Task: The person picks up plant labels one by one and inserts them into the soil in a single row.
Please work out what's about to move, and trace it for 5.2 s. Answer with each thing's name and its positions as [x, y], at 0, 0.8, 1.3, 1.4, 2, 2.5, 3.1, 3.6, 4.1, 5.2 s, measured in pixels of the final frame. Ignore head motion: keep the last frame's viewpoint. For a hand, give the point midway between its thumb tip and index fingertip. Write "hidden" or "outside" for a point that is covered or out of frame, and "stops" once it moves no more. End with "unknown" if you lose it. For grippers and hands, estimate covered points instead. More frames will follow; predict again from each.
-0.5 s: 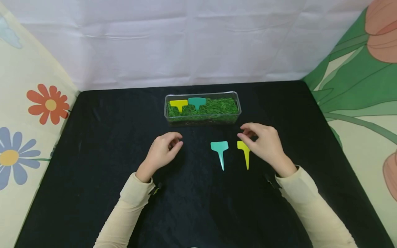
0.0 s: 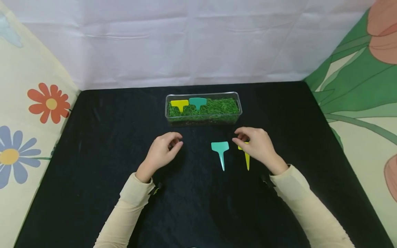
teal T-shaped plant label: [220, 149] [220, 149] [220, 149] [220, 149] [221, 148] [222, 148] [221, 140] [218, 139] stops
left hand: [190, 141] [187, 141] [187, 140] [187, 140] [186, 140] [188, 141] [196, 140] [214, 139] [217, 142] [219, 141]
right hand: [242, 137] [236, 141] [234, 145] [234, 145] [235, 145] [238, 143] [239, 135] [236, 135] [235, 134] [227, 139]

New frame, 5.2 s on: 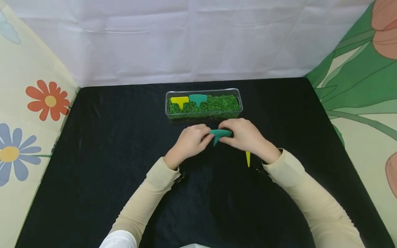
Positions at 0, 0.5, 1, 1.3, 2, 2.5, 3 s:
teal T-shaped plant label: [218, 134] [218, 135] [218, 135] [220, 132] [224, 112] [223, 98] [219, 95]
left hand: [220, 138] [220, 140] [221, 139] [215, 138] [192, 139] [185, 138] [181, 138]
right hand: [227, 136] [225, 137] [230, 134] [230, 132] [233, 110] [232, 95] [227, 92]

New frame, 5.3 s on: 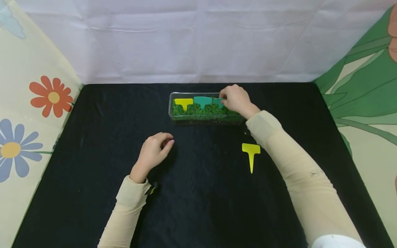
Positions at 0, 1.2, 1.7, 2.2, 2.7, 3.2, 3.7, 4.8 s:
right hand: [228, 100] [237, 99] [246, 111] [256, 126] [261, 136] [262, 140] [262, 144] [264, 153]

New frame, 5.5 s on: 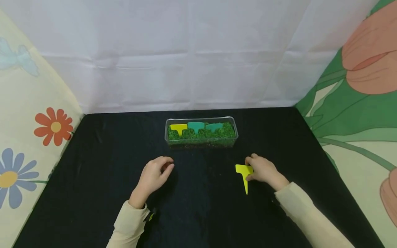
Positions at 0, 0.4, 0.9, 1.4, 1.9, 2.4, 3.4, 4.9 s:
yellow T-shaped plant label: [244, 172] [245, 171] [244, 170] [242, 164] [238, 161] [238, 160] [236, 159] [234, 122]
left hand: [182, 165] [192, 168] [209, 169] [223, 160] [236, 157] [239, 157] [242, 157] [220, 162]
right hand: [255, 174] [256, 172] [254, 165] [253, 160] [249, 159] [249, 159] [246, 160] [243, 121]

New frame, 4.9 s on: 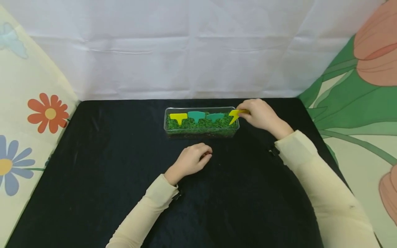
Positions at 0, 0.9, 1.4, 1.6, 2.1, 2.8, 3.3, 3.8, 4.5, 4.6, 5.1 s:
yellow T-shaped plant label: [236, 114] [229, 113] [229, 112] [228, 112] [227, 112] [227, 112] [227, 112] [226, 112] [229, 109] [230, 109] [230, 112]
right hand: [245, 114] [238, 111] [238, 110] [237, 110] [236, 110] [236, 111] [236, 110] [235, 110] [238, 108] stops

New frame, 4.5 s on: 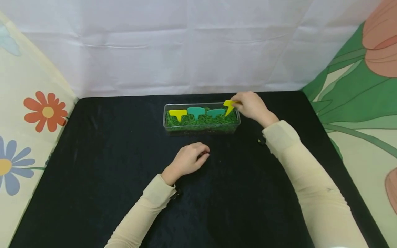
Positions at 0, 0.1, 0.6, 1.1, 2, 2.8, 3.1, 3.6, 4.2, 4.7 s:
right hand: [239, 104] [240, 104] [239, 106] [239, 106] [235, 106] stops

